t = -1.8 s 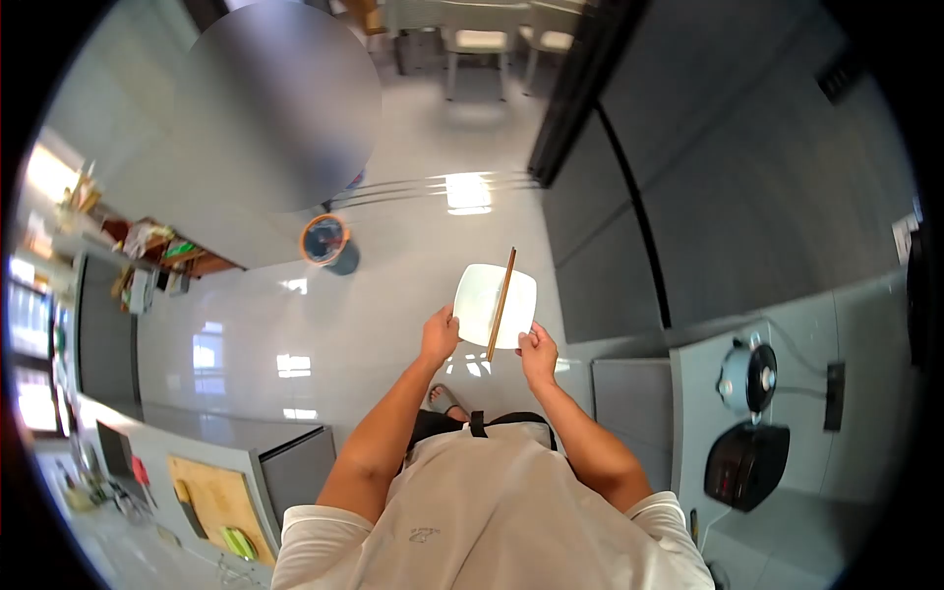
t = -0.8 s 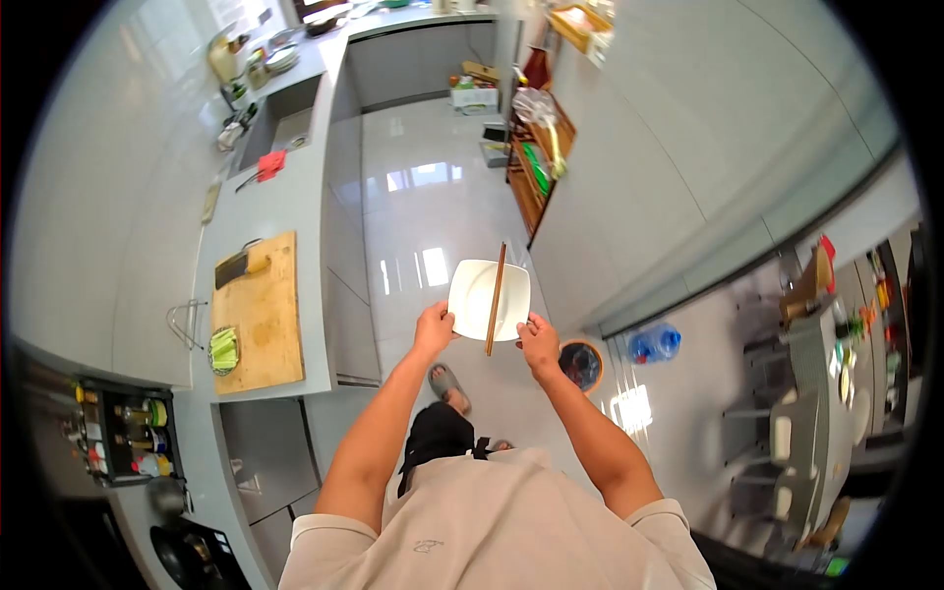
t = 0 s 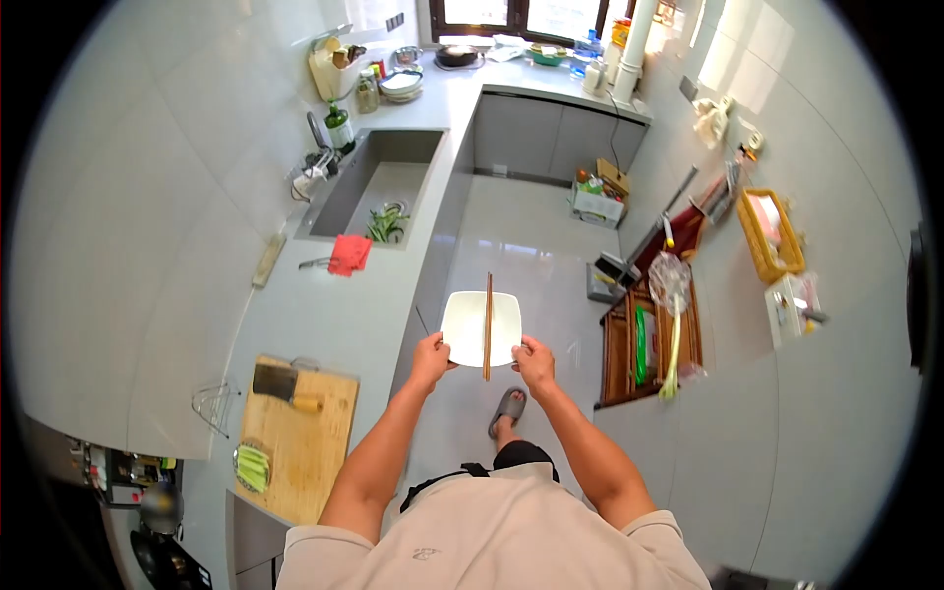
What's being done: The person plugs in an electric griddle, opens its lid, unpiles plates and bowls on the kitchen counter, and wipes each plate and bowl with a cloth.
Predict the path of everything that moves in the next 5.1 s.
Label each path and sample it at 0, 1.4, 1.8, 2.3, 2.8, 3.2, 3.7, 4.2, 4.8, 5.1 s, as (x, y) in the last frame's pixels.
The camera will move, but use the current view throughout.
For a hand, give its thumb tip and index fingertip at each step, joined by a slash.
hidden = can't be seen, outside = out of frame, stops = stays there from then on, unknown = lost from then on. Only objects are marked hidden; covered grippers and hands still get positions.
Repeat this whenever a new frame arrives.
white square bowl with chopsticks: (481, 327) (501, 111) (509, 91) (517, 80) (520, 76) (521, 77) (520, 62) stops
left hand: (447, 346)/(454, 336) (487, 102)/(489, 102) (498, 80)/(499, 81) (505, 68)/(506, 68) (511, 64)/(510, 65) (511, 66)/(510, 67) (492, 62)/(488, 65) (460, 60)/(457, 62) stops
right hand: (514, 348)/(515, 338) (522, 99)/(521, 100) (527, 79)/(526, 79) (530, 70)/(531, 70) (533, 65)/(534, 67) (534, 65)/(534, 66) (522, 49)/(522, 47) (477, 50)/(475, 48) stops

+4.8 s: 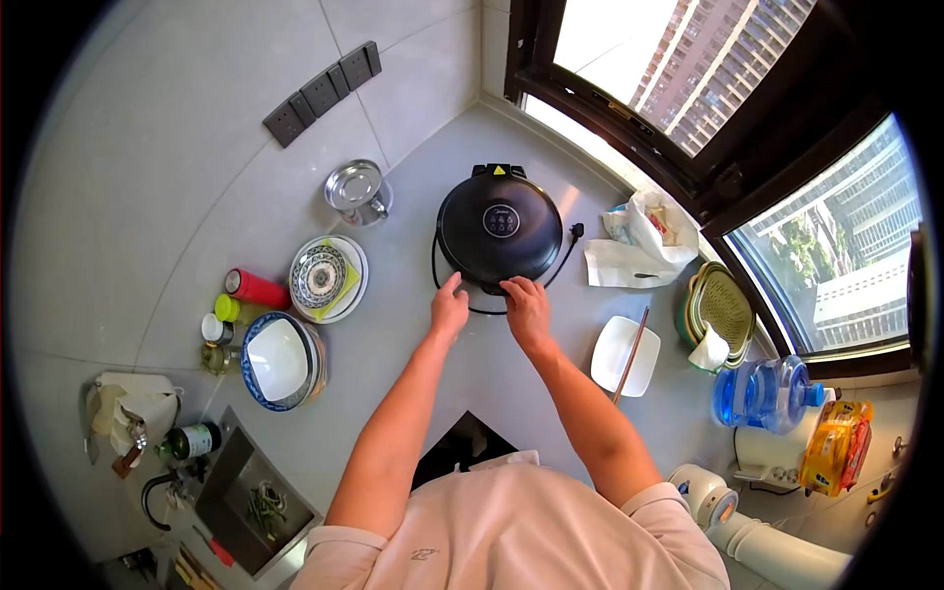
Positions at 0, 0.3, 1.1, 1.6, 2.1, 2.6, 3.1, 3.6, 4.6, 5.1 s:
black electric griddle with hinged lid: (499, 230) (500, 252) (487, 296) stops
black power cord with plug: (488, 313) (488, 313) (483, 359) (483, 388) (483, 413) (479, 429) (405, 396) (407, 314) (333, 265) (328, 275)
left hand: (460, 291)/(457, 272) (455, 317)/(455, 296) (459, 379)/(465, 359) (442, 397)/(455, 376) (426, 416)/(441, 396) (431, 430)/(444, 422) (379, 401)/(386, 388) (396, 275)/(407, 266) (320, 173)/(330, 171) (313, 171)/(322, 170)
right hand: (512, 295)/(505, 283) (512, 324)/(505, 311) (511, 387)/(509, 374) (514, 407)/(509, 390) (524, 423)/(528, 414) (540, 422)/(558, 420) (448, 381)/(460, 367) (383, 247)/(390, 231) (300, 138)/(325, 135) (299, 135)/(322, 135)

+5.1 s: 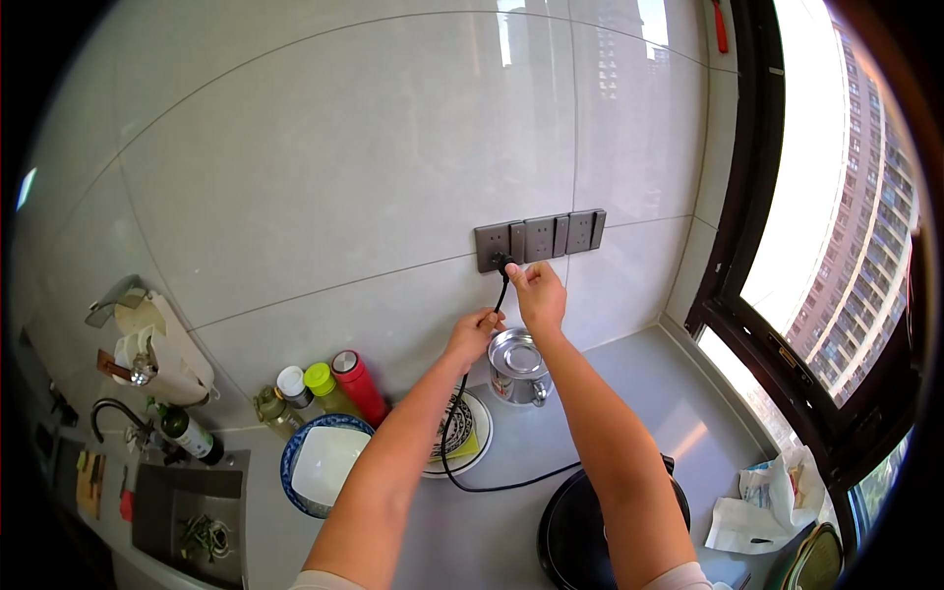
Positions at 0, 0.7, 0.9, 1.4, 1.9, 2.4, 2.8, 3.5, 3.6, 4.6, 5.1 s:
black electric griddle with hinged lid: (592, 528) (592, 528) (592, 528) (592, 528) (592, 528) (592, 528) (617, 526) (626, 516) (628, 514) (644, 460) (638, 457)
left hand: (495, 315)/(503, 320) (490, 312)/(498, 313) (490, 314)/(497, 316) (488, 312)/(493, 316) (472, 355)/(481, 338) (486, 547)/(506, 531) (515, 586)/(533, 573) (539, 553)/(553, 533) (551, 531)/(565, 508) (654, 341)/(638, 345) (602, 396)/(591, 401)
right hand: (507, 266)/(527, 282) (502, 260)/(523, 277) (500, 264)/(521, 280) (498, 260)/(521, 278) (515, 310)/(539, 325) (593, 549)/(609, 555) outside outside (671, 571)/(686, 564) (759, 345)/(751, 344) (742, 344)/(748, 341)

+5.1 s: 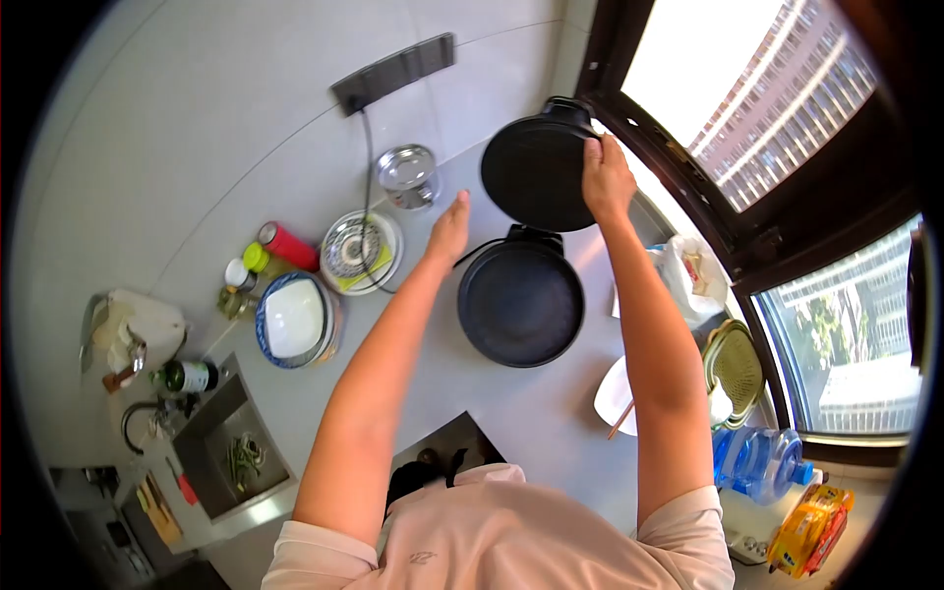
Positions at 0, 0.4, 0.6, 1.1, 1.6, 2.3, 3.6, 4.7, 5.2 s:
stack of bowls with blue-rimmed bowl: (295, 319) (295, 319) (295, 319) (294, 321) (296, 323) (269, 354) stops
small patterned bowl on green square dish: (356, 248) (356, 248) (356, 248) (356, 248) (356, 248) (356, 248) (356, 247) (354, 319) (348, 343)
large plain white plate: (361, 254) (361, 254) (361, 254) (361, 254) (361, 254) (361, 254) (360, 253) (357, 321) (348, 342)
left hand: (463, 193)/(465, 197) (377, 300)/(384, 291) (334, 350)/(340, 339) (274, 365)/(288, 365) (278, 364)/(281, 353) (250, 388)/(244, 377) (351, 290)/(353, 287) (342, 361)/(344, 356) (326, 381)/(325, 371)
right hand: (592, 141)/(603, 137) (473, 236)/(485, 214) (373, 318)/(383, 302) (314, 314)/(336, 308) (308, 315)/(325, 313) (273, 350)/(293, 344) (369, 290)/(365, 290) (397, 331)/(398, 328) (389, 345)/(394, 338)

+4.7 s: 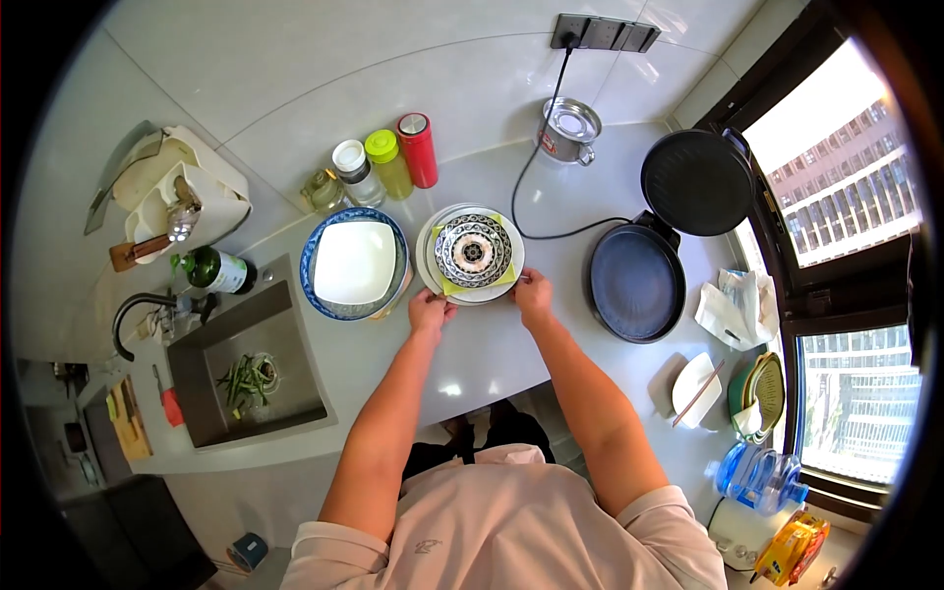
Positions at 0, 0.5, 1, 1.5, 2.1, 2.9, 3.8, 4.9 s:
small patterned bowl on green square dish: (474, 251) (472, 274) (471, 277) (475, 291) (420, 252) (360, 263) stops
white plate with thin rim line: hidden hidden hidden (421, 325) (421, 325) (421, 325) (466, 287) (442, 372)
left hand: (445, 294)/(446, 288) (426, 312)/(424, 300) (443, 299)/(439, 309) (441, 316)/(437, 326) (382, 287)/(379, 298) (336, 305)/(330, 307) (448, 318)/(436, 312) (418, 391)/(415, 391)
right hand: (515, 276)/(514, 274) (525, 288)/(528, 282) (497, 294)/(508, 299) (495, 315)/(505, 319) (443, 278)/(451, 280) (378, 276)/(397, 270) (514, 286)/(532, 276) (484, 374)/(493, 366)

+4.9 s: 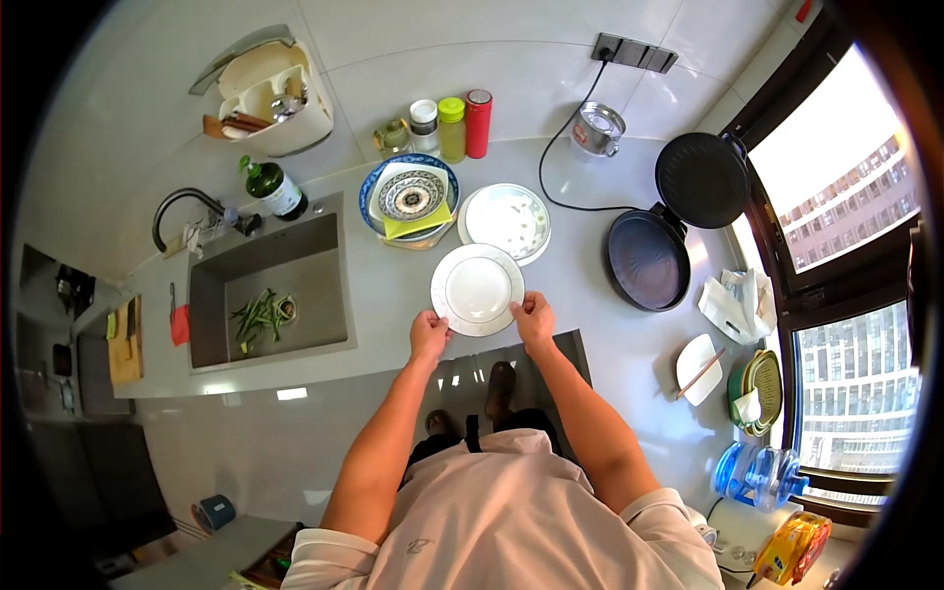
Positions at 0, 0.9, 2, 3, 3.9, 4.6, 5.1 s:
white plate with thin rim line: (476, 289) (433, 306) (417, 308) (417, 308) (417, 308) (417, 308) hidden
white floral plate: (507, 221) (507, 221) (526, 231) (573, 291) stops
white scalloped dish: hidden hidden (510, 215) (510, 215) (512, 219) (433, 306) (431, 307)
left hand: (446, 318)/(442, 318) (414, 312)/(404, 299) (482, 259)/(487, 255) (526, 301)/(527, 296) (469, 255)/(476, 245) (400, 335)/(410, 325) (413, 321)/(408, 297)
right hand: (511, 304)/(520, 300) (480, 300)/(492, 296) (555, 257)/(563, 261) (599, 315)/(612, 323) (543, 247)/(549, 242) (481, 319)/(487, 311) (483, 316)/(497, 309)

